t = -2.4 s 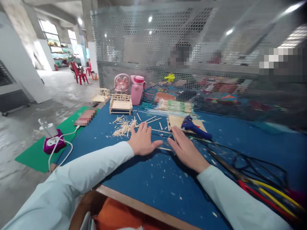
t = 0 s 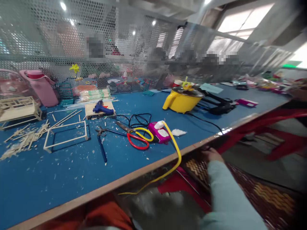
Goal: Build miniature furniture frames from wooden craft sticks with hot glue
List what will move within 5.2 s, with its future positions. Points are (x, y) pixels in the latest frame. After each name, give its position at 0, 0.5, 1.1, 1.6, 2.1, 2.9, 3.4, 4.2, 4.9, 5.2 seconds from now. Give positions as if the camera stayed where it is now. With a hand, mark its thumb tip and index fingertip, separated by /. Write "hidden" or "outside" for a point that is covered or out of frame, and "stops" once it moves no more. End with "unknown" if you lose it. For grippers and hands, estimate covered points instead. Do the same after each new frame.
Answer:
rectangular wooden stick frame: (66, 135) (66, 135) (66, 135) (66, 135) (66, 135) (66, 135) (66, 135) (74, 131) (70, 132) (70, 132)
black power cord with plug: (211, 124) (208, 179) (230, 157) (207, 136) (213, 132) (212, 132) (188, 140) stops
right hand: (207, 136)/(202, 133) (210, 170)/(210, 168) (183, 215)/(173, 183) (183, 127)/(184, 136) (163, 131)/(169, 138) (160, 128)/(173, 140) (169, 110)/(177, 118) (83, 127)/(82, 122) (80, 134)/(82, 120) (96, 173)/(90, 168)

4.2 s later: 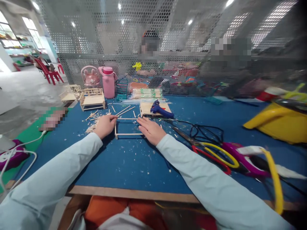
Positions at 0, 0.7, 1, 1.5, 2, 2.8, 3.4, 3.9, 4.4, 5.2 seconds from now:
rectangular wooden stick frame: (129, 127) (130, 129) (130, 129) (130, 129) (132, 132) (136, 138) (133, 137) (137, 141) (133, 141) (133, 141)
red and yellow handled scissors: (204, 151) (204, 151) (204, 151) (204, 151) (195, 148) (181, 127) stops
blue handled cutting pliers: (162, 144) (162, 144) (162, 144) (162, 144) (162, 144) (160, 136) (161, 131) (161, 126) stops
left hand: (115, 119)/(118, 119) (113, 117)/(112, 113) (118, 128)/(118, 123) (121, 134)/(119, 134) (121, 137)/(120, 139) (127, 144)/(126, 145) (123, 125)/(124, 132) (92, 111)/(92, 114) (117, 118)/(115, 118) (115, 112)/(113, 115)
right hand: (139, 127)/(136, 121) (146, 136)/(147, 121) (162, 182)/(156, 175) (171, 156)/(169, 149) (194, 157)/(198, 145) (161, 150)/(161, 134) (155, 136)/(149, 132) (151, 132)/(149, 127) (152, 137)/(146, 127) (151, 132)/(149, 130)

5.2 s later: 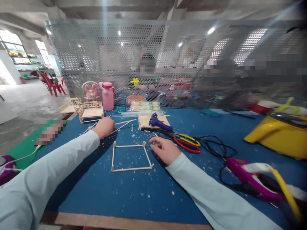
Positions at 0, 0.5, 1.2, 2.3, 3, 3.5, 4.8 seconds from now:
rectangular wooden stick frame: (131, 157) (131, 157) (131, 157) (118, 143) (127, 149) stops
long wooden stick: (124, 122) (120, 122) (184, 129) (138, 151) (138, 145) (135, 151) (134, 161)
left hand: (113, 124)/(112, 127) (109, 134)/(111, 141) (116, 140)/(120, 136) (120, 154)/(119, 155) (119, 162)/(117, 161) (117, 160)/(118, 160) (116, 162)/(115, 163)
right hand: (150, 145)/(148, 143) (145, 149)/(147, 156) (176, 130)/(170, 135) (149, 152)/(147, 153) (150, 149)/(147, 150) (149, 153)/(147, 154) (147, 163)/(143, 162)

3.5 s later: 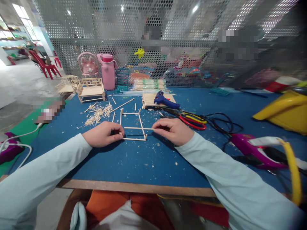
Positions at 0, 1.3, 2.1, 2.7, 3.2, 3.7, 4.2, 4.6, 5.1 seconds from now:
blue handled cutting pliers: (166, 116) (166, 116) (166, 116) (166, 116) (166, 116) (166, 116) (166, 116) (185, 128) (208, 133)
long wooden stick: (140, 129) (139, 138) (139, 137) (138, 136) (144, 132) (148, 132) (148, 111) (154, 115) (188, 142)
left hand: (122, 137)/(123, 137) (121, 139)/(120, 140) (120, 139)/(122, 138) (120, 138)/(122, 139) (121, 139)/(121, 139) (146, 134)/(145, 132) (136, 119)/(137, 127) (144, 125)/(147, 134) (170, 148)/(166, 160)
right hand: (154, 129)/(152, 131) (152, 139)/(148, 139) (151, 137)/(150, 139) (149, 138)/(148, 140) (156, 132)/(157, 135) (151, 132)/(149, 132) (173, 125)/(177, 124) (197, 127)/(195, 127) (213, 151)/(203, 154)

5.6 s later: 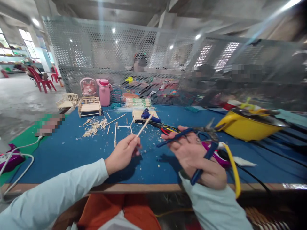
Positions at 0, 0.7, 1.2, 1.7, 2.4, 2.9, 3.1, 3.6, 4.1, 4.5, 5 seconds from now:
blue handled cutting pliers: (201, 139) (154, 152) (153, 154) (164, 140) (161, 138) (158, 137) (158, 137) (158, 137) hidden hidden hidden
long wooden stick: (141, 130) (148, 136) (148, 136) (142, 146) (132, 135) (124, 141) (123, 142) (124, 144) stops
short wooden stick offcut: hidden hidden hidden (167, 121) (147, 129) stops
left hand: (140, 138)/(141, 147) (141, 144)/(140, 154) (143, 143)/(138, 155) (141, 141)/(142, 153) (130, 138)/(136, 125) (112, 147)/(119, 130) (116, 149)/(121, 131) (116, 146)/(122, 130) (116, 146)/(121, 132) stops
right hand: (174, 152)/(169, 127) (162, 164)/(147, 146) (157, 163)/(147, 145) (166, 150)/(163, 135) (136, 139)/(133, 136) (131, 142)/(131, 145) (130, 142)/(130, 145) (131, 144)/(130, 146) (137, 150)/(134, 145) (137, 149)/(136, 149) (136, 149)/(135, 149)

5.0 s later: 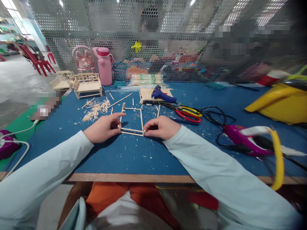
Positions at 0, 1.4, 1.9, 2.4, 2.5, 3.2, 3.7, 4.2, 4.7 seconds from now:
rectangular wooden stick frame: (132, 121) (130, 115) stops
red and yellow handled scissors: (183, 112) (183, 112) (183, 112) (180, 115) (180, 117) (161, 136) (152, 108) (151, 116) (151, 118)
long wooden stick: (132, 130) (151, 125) (142, 130) (142, 129) (142, 128) (142, 127) hidden hidden hidden
left hand: (121, 130)/(127, 116) (148, 128)/(152, 132) (145, 121)/(147, 129) (144, 122)/(147, 128) (144, 122)/(147, 128) (145, 122)/(147, 129) (137, 97)/(140, 104) (134, 109)/(141, 114) (133, 112)/(140, 115)
right hand: (144, 134)/(143, 134) (162, 124)/(161, 119) (173, 118)/(173, 123) (187, 120)/(183, 113) (190, 123)/(186, 114) (144, 148)/(151, 125) (139, 130)/(140, 97) (139, 135)/(139, 105) (141, 124)/(139, 107)

